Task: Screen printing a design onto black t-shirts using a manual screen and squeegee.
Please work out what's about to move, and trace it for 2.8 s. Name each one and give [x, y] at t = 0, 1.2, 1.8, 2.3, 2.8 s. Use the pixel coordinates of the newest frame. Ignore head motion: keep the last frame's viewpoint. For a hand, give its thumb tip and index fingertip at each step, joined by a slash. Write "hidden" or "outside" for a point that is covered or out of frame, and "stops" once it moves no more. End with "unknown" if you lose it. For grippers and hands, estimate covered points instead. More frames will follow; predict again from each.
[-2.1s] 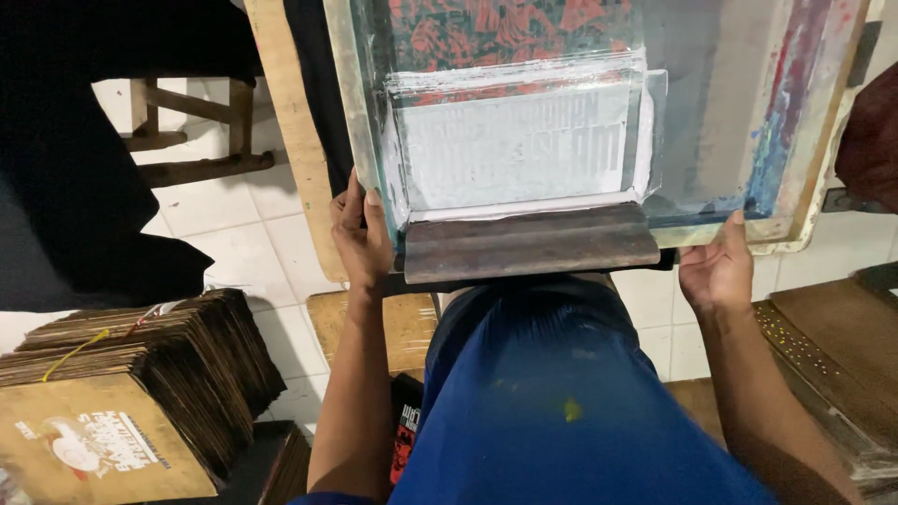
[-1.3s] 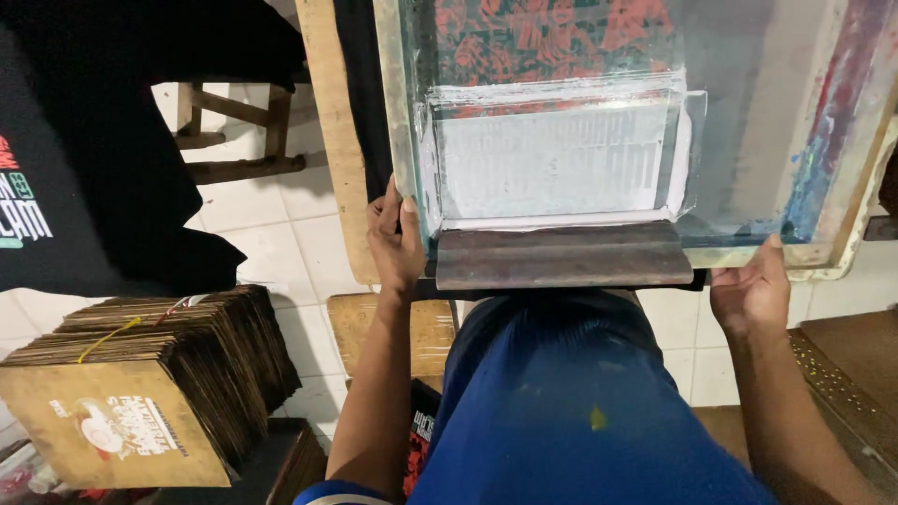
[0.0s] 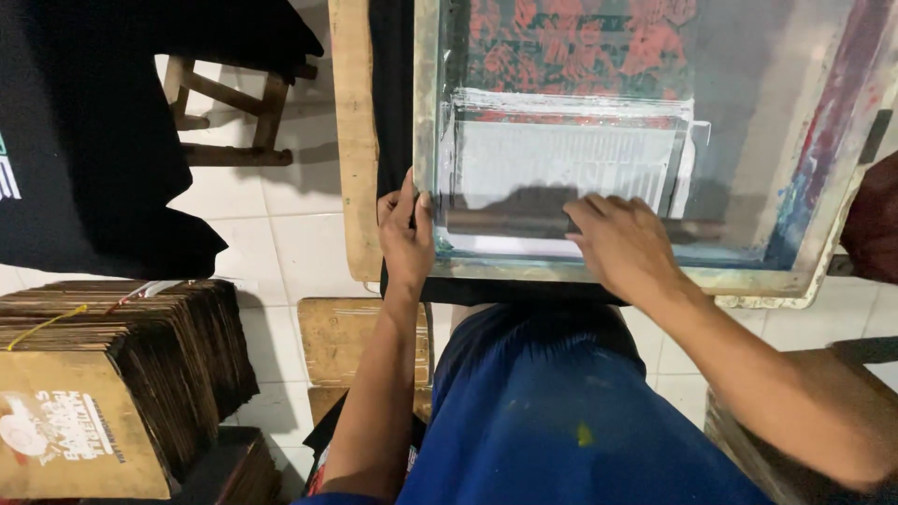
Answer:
wooden-framed printing screen: [638, 112] [628, 109] [625, 113] [635, 113] [622, 121]
dark wooden squeegee: [582, 226] [578, 156] [580, 127] [576, 209] [578, 179]
right hand: [570, 237]/[570, 218] [578, 174]/[562, 150] [589, 144]/[572, 120] [568, 220]/[557, 202] [574, 194]/[564, 173]

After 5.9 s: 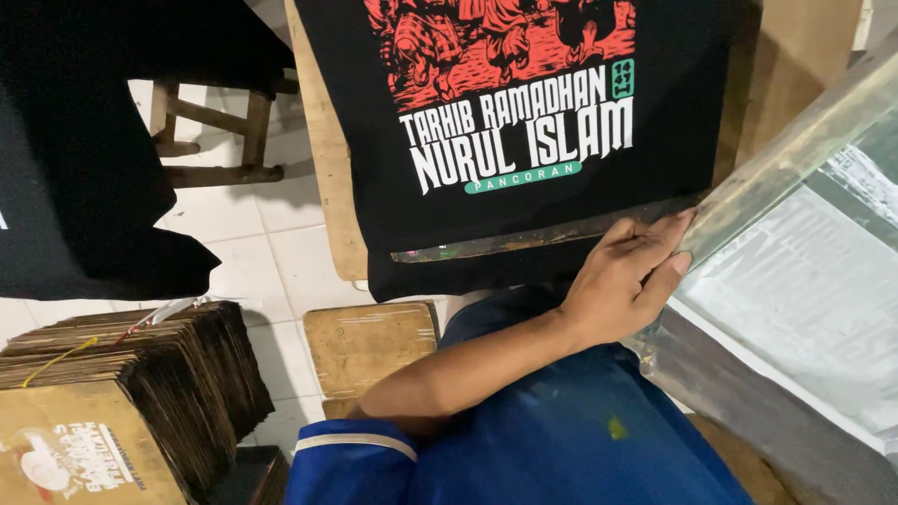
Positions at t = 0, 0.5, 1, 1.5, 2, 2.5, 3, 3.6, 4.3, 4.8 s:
wooden-framed printing screen: [821, 267] [836, 253] [658, 116] [602, 113] [599, 117] [603, 120] [598, 121] [601, 121] stops
left hand: [687, 257]/[695, 210] [692, 250]/[698, 203] [424, 225]/[417, 196] [407, 219]/[394, 194] stops

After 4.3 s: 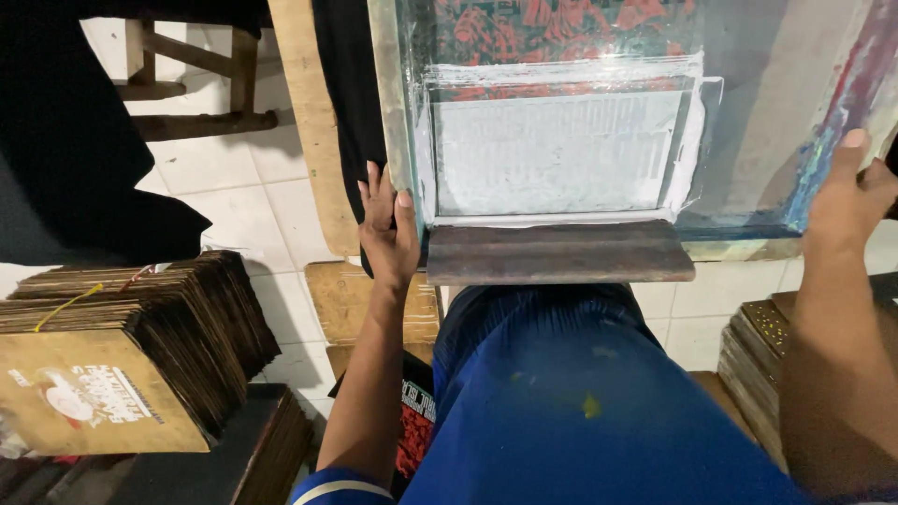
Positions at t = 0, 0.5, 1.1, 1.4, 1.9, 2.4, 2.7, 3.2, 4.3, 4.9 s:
right hand: [858, 133]/[851, 172] [862, 134]/[838, 140] [859, 133]/[843, 140] [858, 129]/[848, 177] [857, 128]/[855, 181] [849, 209]/[894, 214] [769, 238]/[745, 257] [759, 224]/[733, 243] [746, 234]/[708, 278] [749, 234]/[717, 265]

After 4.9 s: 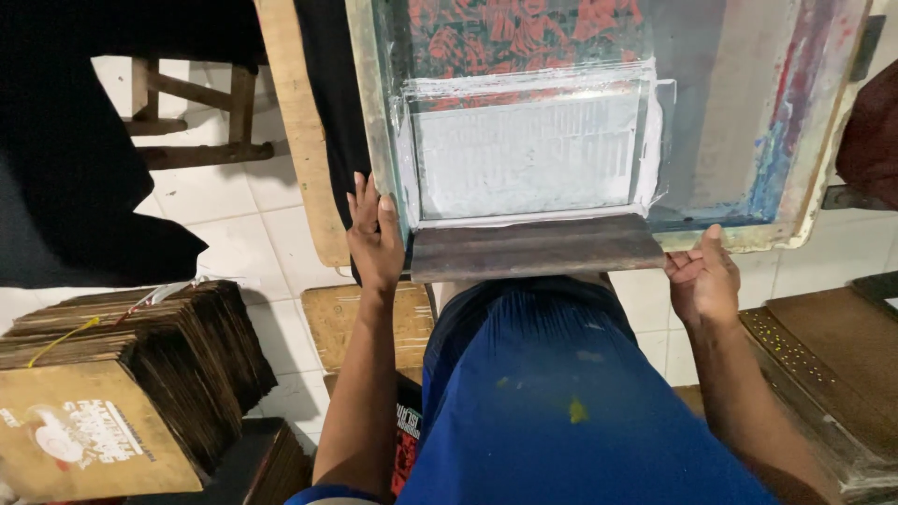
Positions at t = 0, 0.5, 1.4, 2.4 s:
right hand: [715, 227]/[690, 259] [712, 230]/[696, 268] [789, 162]/[793, 167] [801, 156]/[790, 179]

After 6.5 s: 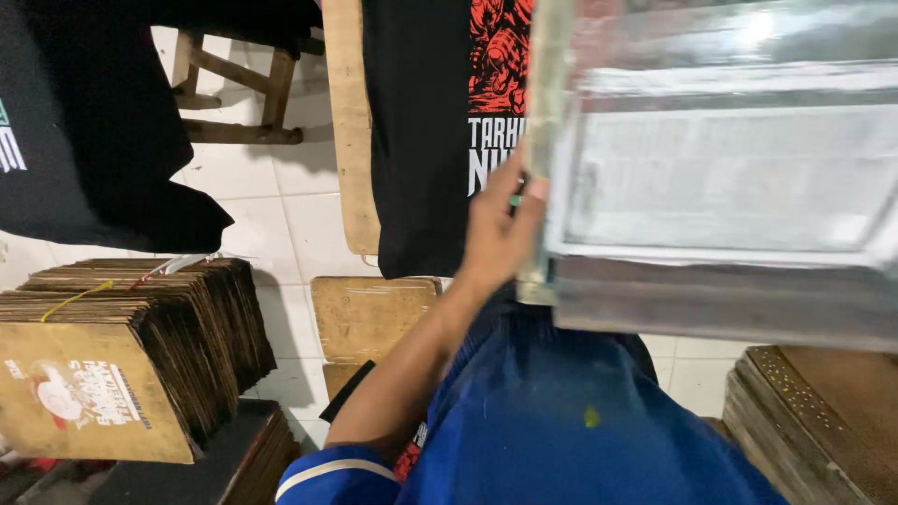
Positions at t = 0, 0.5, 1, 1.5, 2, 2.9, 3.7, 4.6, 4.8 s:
wooden-framed printing screen: [758, 119] [635, 112] stops
left hand: [541, 193]/[526, 139] [415, 168]/[399, 133] [420, 168]/[401, 135] stops

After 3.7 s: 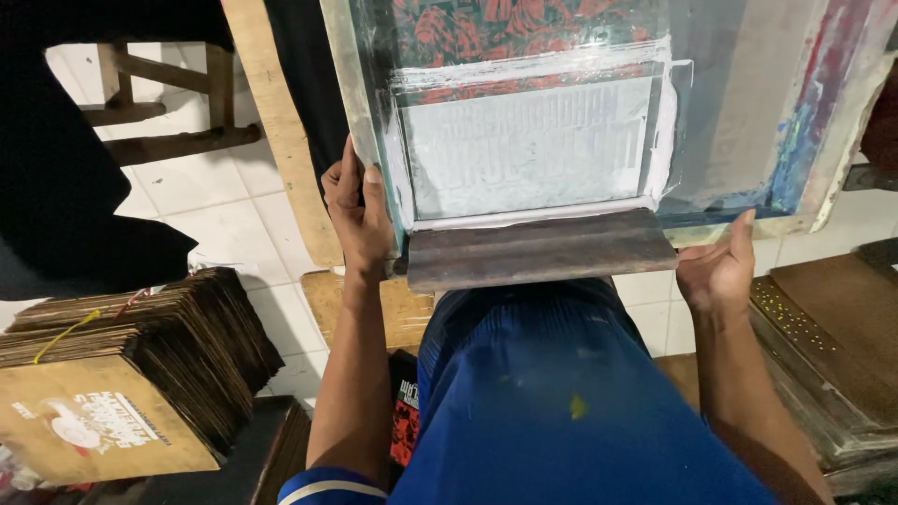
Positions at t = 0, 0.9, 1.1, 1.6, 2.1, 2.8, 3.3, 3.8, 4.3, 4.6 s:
left hand: [370, 175]/[346, 142] [370, 174]/[346, 140] [370, 174]/[346, 142] [370, 173]/[348, 140] [368, 172]/[347, 141] [368, 172]/[349, 137] [369, 173]/[347, 138] [371, 172]/[351, 138] [343, 200]/[341, 182] [428, 297]/[424, 296]
right hand: [752, 217]/[705, 224] [745, 210]/[732, 222] [747, 214]/[731, 231] [743, 209]/[722, 204] [743, 211]/[723, 208] [739, 211]/[728, 217] [736, 216]/[725, 207] [735, 214]/[720, 230] [725, 208]/[722, 221] [727, 206]/[725, 208]

